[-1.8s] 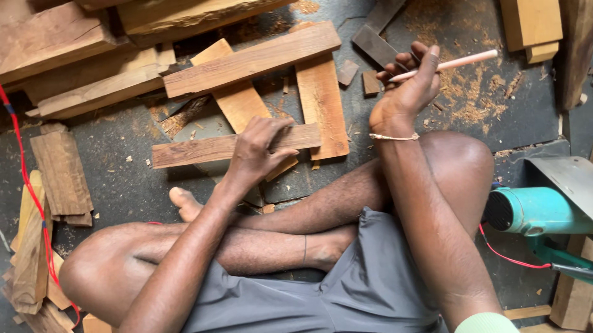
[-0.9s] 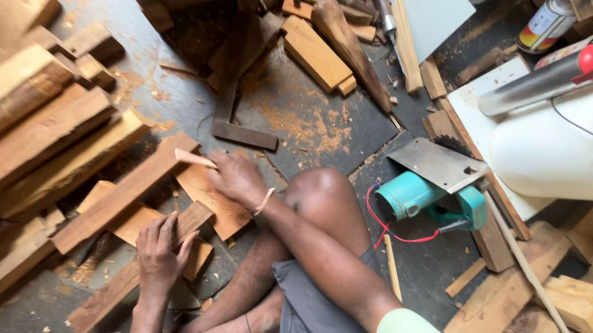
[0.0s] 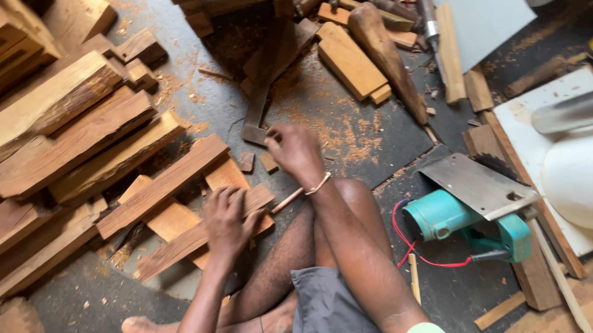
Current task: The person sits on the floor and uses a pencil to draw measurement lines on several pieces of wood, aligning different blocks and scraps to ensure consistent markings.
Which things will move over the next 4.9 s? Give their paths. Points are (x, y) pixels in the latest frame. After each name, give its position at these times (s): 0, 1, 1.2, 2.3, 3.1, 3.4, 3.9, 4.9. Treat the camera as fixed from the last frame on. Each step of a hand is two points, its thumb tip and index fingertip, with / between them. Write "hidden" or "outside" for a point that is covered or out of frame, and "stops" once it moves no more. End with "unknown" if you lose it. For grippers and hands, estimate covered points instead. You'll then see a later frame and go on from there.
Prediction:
thin long wooden stick: (414, 277) (414, 277) (414, 277) (414, 277) (414, 277) (414, 277) (390, 285) (483, 276)
narrow dark brown wood slat: (199, 235) (208, 222) (206, 223) (230, 234) (190, 209) (186, 204) (195, 194) (195, 191)
left hand: (262, 212)/(242, 191) (264, 203)/(247, 176) (263, 202)/(244, 174) (242, 248)/(242, 207) (193, 224)/(181, 199) (193, 214)/(182, 195) (190, 212)/(187, 190) (187, 207)/(184, 187)
right hand: (271, 142)/(270, 138) (243, 136)/(242, 132) (253, 128)/(250, 126) (330, 222)/(331, 203) (326, 207)/(324, 193) (428, 289)/(425, 281) (387, 309)/(397, 306) (454, 316)/(462, 308)

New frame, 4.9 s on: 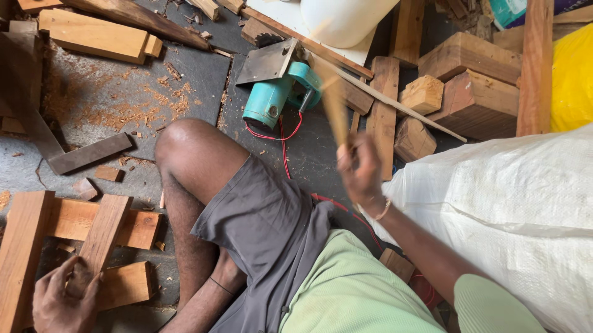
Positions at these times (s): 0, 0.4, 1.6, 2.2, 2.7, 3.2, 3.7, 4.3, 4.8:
pink pencil: (162, 199) (162, 199) (162, 199) (162, 199) (162, 199) (162, 199) (162, 199) (162, 199) (179, 170)
thin long wooden stick: (335, 106) (436, 89) (419, 78) (342, 58) stops
flat yellow wood strip: (206, 7) (206, 7) (206, 7) (206, 7) outside outside (13, 198) (14, 275) (80, 259)
narrow dark brown wood slat: (91, 259) (89, 259) (90, 269) (88, 296) (68, 305) (70, 284) (72, 290) stops
left hand: (98, 279)/(74, 266) (97, 274)/(71, 264) (115, 265)/(67, 248) (118, 268)/(78, 254) (84, 291)/(60, 272) (98, 260)/(71, 239) (65, 238)/(8, 233) outside/(40, 252) (65, 237)/(19, 266)
right hand: (340, 151)/(345, 141) (486, 26)/(480, 15) (398, 28)/(408, 15) outside outside (109, 182)/(63, 167) (104, 205)/(82, 215) (134, 272)/(117, 269) (182, 151)/(171, 152)

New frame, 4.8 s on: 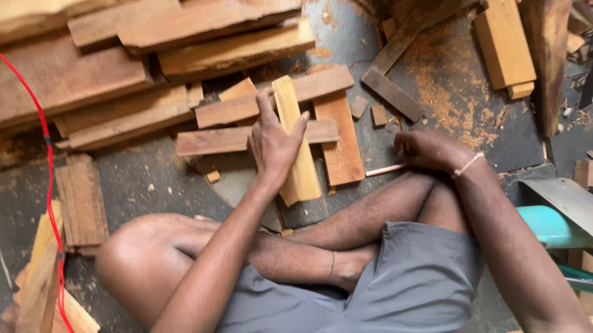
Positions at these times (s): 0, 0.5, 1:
pink pencil: (389, 169) (439, 102) (357, 124)
flat yellow wood strip: (296, 141) (310, 126) (310, 126)
left hand: (305, 116)/(270, 93) (321, 177)/(314, 97) (319, 176)/(314, 97)
right hand: (405, 161)/(398, 150) (409, 112)/(418, 113) (338, 118)/(334, 108)

